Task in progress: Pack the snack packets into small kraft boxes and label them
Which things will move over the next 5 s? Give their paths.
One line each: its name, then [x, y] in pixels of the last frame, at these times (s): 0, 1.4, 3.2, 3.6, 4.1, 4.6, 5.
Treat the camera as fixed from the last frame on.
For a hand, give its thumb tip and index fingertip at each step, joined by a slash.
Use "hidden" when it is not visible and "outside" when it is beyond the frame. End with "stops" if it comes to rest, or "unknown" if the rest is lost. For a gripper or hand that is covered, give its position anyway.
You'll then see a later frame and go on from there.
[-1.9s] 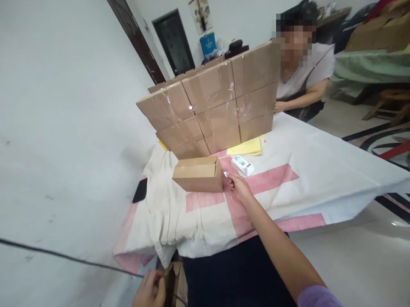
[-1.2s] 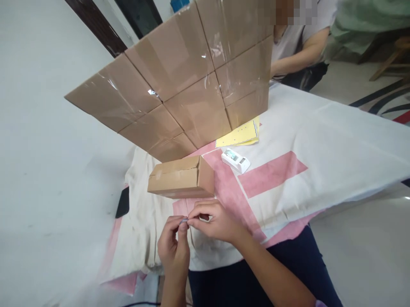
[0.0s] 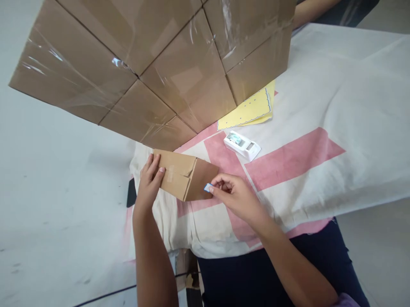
small kraft box: [183, 176] [188, 183] [185, 190] [233, 209] [290, 111] [343, 21] [344, 8]
small white label sticker: [209, 188] [206, 186] [382, 30] stops
left hand: [162, 167]/[158, 154] [166, 174]/[163, 159] [165, 176]/[163, 161] [178, 196]/[179, 179] [197, 202]/[199, 190] [198, 201]/[198, 189] [310, 52]/[334, 16]
right hand: [208, 186]/[210, 190] [210, 186]/[211, 173] [200, 214]/[209, 168] [268, 248]/[288, 200] unknown

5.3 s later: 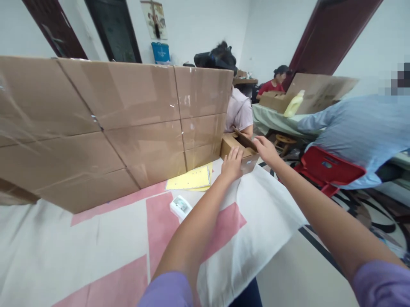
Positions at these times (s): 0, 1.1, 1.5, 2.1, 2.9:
small kraft box: [240, 152] [237, 152] [237, 153] [235, 154] [189, 169]
left hand: [241, 170]/[245, 151] [243, 171]/[246, 151] [244, 171]/[245, 151] [245, 171]/[243, 152] outside
right hand: [253, 140]/[251, 139] [236, 145]/[232, 143] [233, 142]/[232, 137] unknown

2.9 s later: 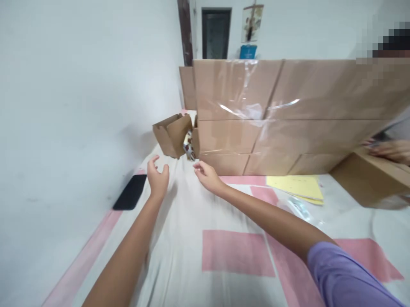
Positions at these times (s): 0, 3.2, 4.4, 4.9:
small kraft box: [173, 135] [270, 241] [270, 233] [262, 235]
right hand: [196, 170]/[192, 169] [329, 252]/[306, 223] [302, 229]/[294, 201] [311, 217]/[320, 227]

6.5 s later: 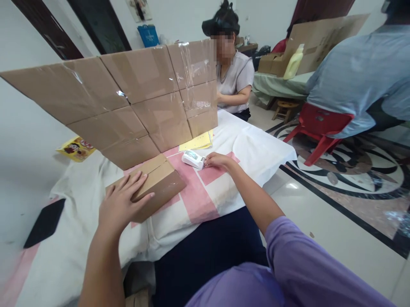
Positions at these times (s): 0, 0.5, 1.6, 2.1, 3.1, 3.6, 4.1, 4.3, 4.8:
small kraft box: [147, 187] [150, 188] [142, 179] stops
piece of clear tape: hidden hidden hidden hidden hidden hidden [193, 161] [184, 170] [159, 181]
left hand: [150, 192]/[146, 175] [151, 191]/[147, 174] [70, 209]/[65, 210] [65, 208]/[55, 219] [63, 211]/[53, 216] [70, 197]/[69, 204] [117, 189]/[109, 182] [130, 177]/[125, 158] [138, 188]/[135, 169]

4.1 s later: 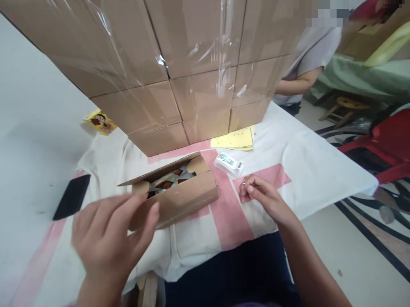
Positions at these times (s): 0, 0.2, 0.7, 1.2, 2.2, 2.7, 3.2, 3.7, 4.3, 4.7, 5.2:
small kraft box: [172, 192] [175, 194] [176, 200] [168, 209] [173, 205] [172, 196] [175, 189] stops
piece of clear tape: [244, 182] [237, 200] [208, 221] [202, 250] [147, 192] [163, 189] [165, 186] [167, 187] stops
left hand: [147, 206]/[137, 195] [162, 188]/[159, 162] [172, 209]/[171, 184] [197, 248]/[201, 253] [143, 191]/[144, 195] [164, 183]/[156, 189] [170, 187]/[158, 186] [171, 188]/[159, 186] [172, 192]/[161, 188] stops
right hand: [246, 185]/[247, 193] [241, 206]/[243, 212] [210, 231]/[218, 231] [204, 259]/[203, 261] [185, 185]/[179, 180] [187, 187]/[179, 181] [187, 187]/[180, 185] stops

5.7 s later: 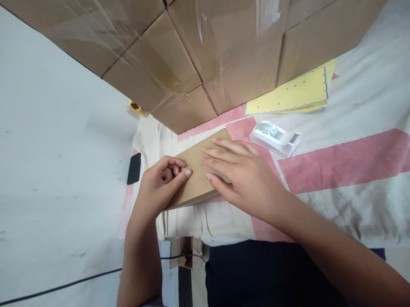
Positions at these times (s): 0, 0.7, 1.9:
small kraft box: [199, 171] [198, 171] [186, 151]
left hand: [189, 170]/[184, 168] [189, 167]/[183, 164] [156, 140]/[157, 144]
right hand: [209, 173]/[201, 169] [210, 172]/[201, 167] [195, 143]/[191, 135]

